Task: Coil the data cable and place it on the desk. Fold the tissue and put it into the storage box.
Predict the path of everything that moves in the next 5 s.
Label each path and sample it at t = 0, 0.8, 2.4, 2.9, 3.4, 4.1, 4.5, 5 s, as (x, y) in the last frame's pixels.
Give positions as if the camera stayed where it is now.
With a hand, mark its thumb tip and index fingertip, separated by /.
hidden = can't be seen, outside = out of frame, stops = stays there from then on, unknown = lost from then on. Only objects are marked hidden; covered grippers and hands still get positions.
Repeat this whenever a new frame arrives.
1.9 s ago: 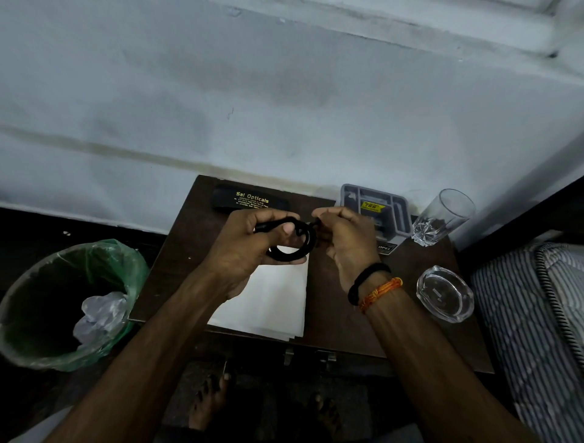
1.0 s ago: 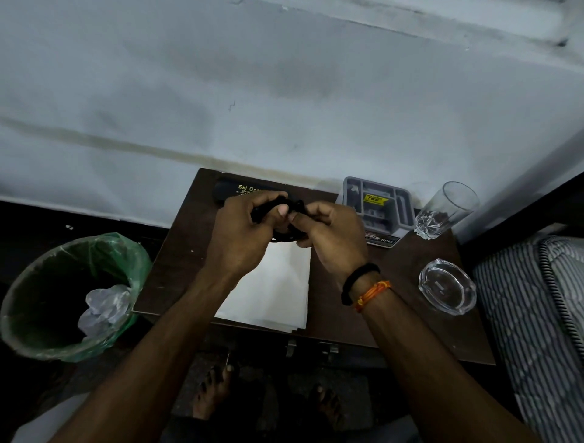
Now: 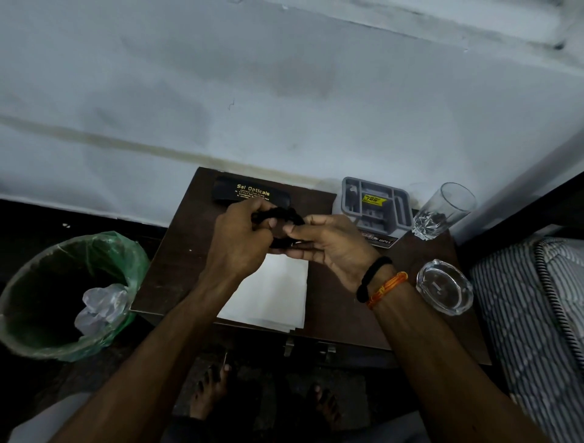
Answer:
black coiled data cable: (281, 225) (312, 226) (310, 212) stops
white tissue stack: (269, 288) (269, 288) (256, 277) (257, 278) (267, 267) (297, 215) (347, 234) (393, 258)
left hand: (271, 221)/(278, 214) (282, 262)/(268, 239) (218, 254)/(219, 257) unknown
right hand: (287, 228)/(283, 230) (316, 229)/(325, 231) (278, 273)/(290, 253) (279, 264)/(289, 247) (294, 247)/(295, 238) (314, 213)/(311, 192) (340, 237)/(349, 213) (375, 261)/(387, 242)

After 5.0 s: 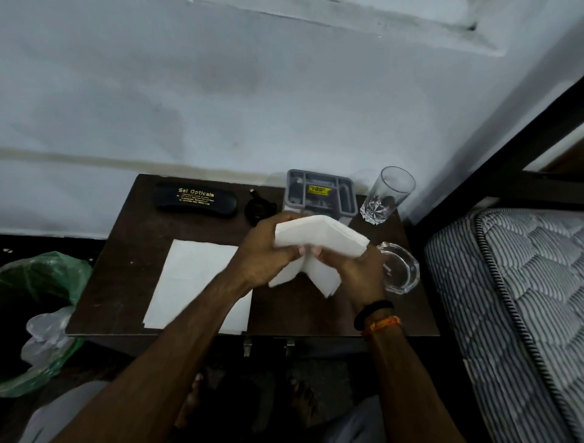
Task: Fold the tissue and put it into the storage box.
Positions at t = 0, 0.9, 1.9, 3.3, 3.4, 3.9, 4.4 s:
white tissue stack: (317, 248) (310, 242) (268, 225) (310, 218) (338, 214) (350, 211) (352, 229)
gray plastic storage box: (319, 196) (319, 196) (319, 196) (319, 196) (319, 196) (311, 202) (302, 226)
left hand: (305, 251)/(306, 221) (299, 242)/(294, 223) (289, 209)/(296, 212) (286, 213)/(299, 201) (292, 215)/(300, 196) (302, 239)/(301, 192) (285, 224)/(278, 208)
right hand: (316, 252)/(326, 231) (312, 245)/(321, 232) (264, 252)/(275, 207) (296, 230)/(298, 217) (322, 221)/(328, 210) (336, 214)/(340, 206) (344, 231)/(348, 228)

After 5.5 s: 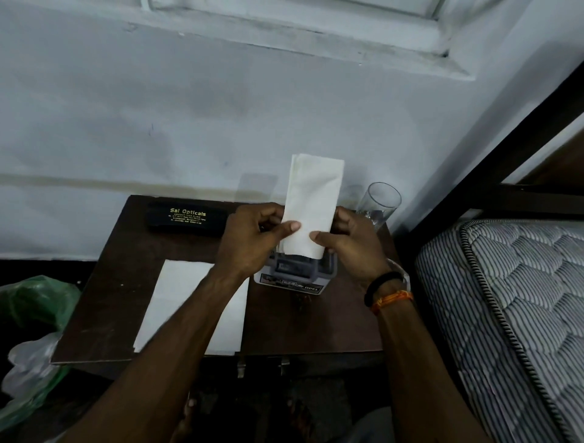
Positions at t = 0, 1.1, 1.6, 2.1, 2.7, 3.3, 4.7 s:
white tissue stack: (311, 206) (310, 203) (306, 204) (311, 210) (307, 217) (305, 219) (304, 221)
left hand: (298, 222)/(294, 224) (294, 222)/(290, 213) (291, 227)/(286, 221) (295, 231)/(292, 222) (293, 229)/(293, 215) (294, 228)/(290, 213) (194, 296)/(172, 278)
right hand: (312, 235)/(313, 214) (313, 231)/(319, 218) (312, 227)/(317, 221) (313, 222)/(317, 219) (312, 228)/(316, 221) (309, 229)/(314, 214) (226, 322)/(223, 286)

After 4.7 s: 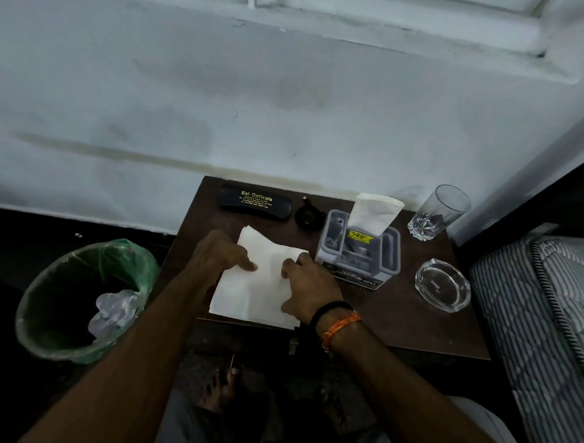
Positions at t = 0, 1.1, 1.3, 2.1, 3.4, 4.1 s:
white tissue stack: (260, 280) (275, 215) (271, 221) (268, 238) (300, 216) (275, 210)
left hand: (261, 272)/(239, 255) (271, 217)/(271, 192) (267, 229)/(264, 202) (267, 253)/(255, 222) (332, 220)/(313, 193) (291, 203)/(288, 189)
right hand: (287, 300)/(286, 268) (279, 231)/(286, 214) (274, 234)/(283, 218) (270, 257)/(281, 239) (290, 222)/(296, 221) (268, 270)/(285, 206)

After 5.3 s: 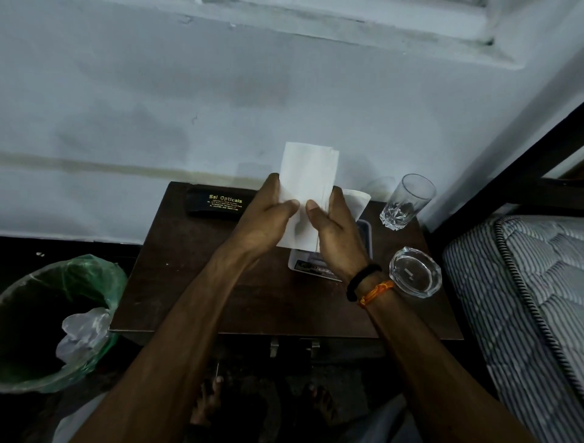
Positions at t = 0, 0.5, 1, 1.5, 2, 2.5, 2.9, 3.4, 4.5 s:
white tissue stack: (307, 195) (350, 195) (343, 187) (349, 194) (351, 203) (347, 206) (347, 209) (348, 209) (346, 216)
left hand: (294, 199)/(298, 183) (337, 200)/(338, 183) (330, 193)/(327, 179) (340, 199)/(333, 182) (332, 235)/(324, 202) (330, 232)/(321, 201) (332, 233)/(319, 203) (323, 231)/(319, 205) (322, 234)/(320, 198)
right hand: (309, 202)/(308, 193) (338, 223)/(356, 195) (340, 240)/(351, 209) (343, 236)/(343, 213) (347, 230)/(349, 216) (340, 232)/(348, 222) (341, 239)/(354, 224) (349, 238)/(354, 220) (347, 238)/(352, 222)

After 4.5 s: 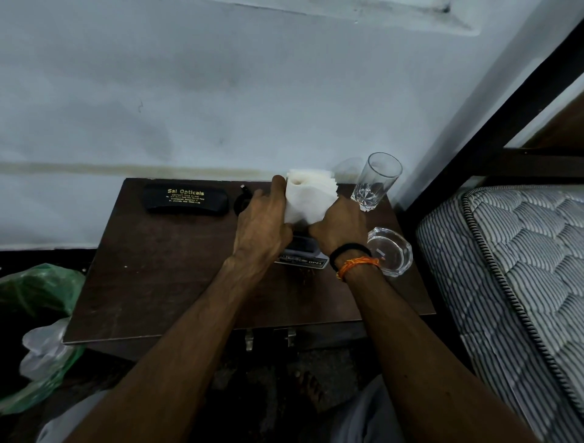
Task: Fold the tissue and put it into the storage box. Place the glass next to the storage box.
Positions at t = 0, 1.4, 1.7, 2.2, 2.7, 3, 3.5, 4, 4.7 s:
left hand: (287, 222)/(281, 184) (289, 224)/(277, 194) (294, 220)/(279, 191) (278, 214)/(269, 197) (265, 231)/(251, 226) (278, 258)/(248, 248) (288, 275)/(246, 251) (286, 274)/(248, 246) (285, 273)/(249, 246)
right hand: (313, 224)/(318, 207) (307, 214)/(316, 209) (304, 212)/(313, 196) (330, 218)/(326, 207) (318, 242)/(336, 242) (318, 271)/(328, 258) (346, 259)/(344, 252) (375, 201)/(393, 197) (359, 174)/(392, 168)

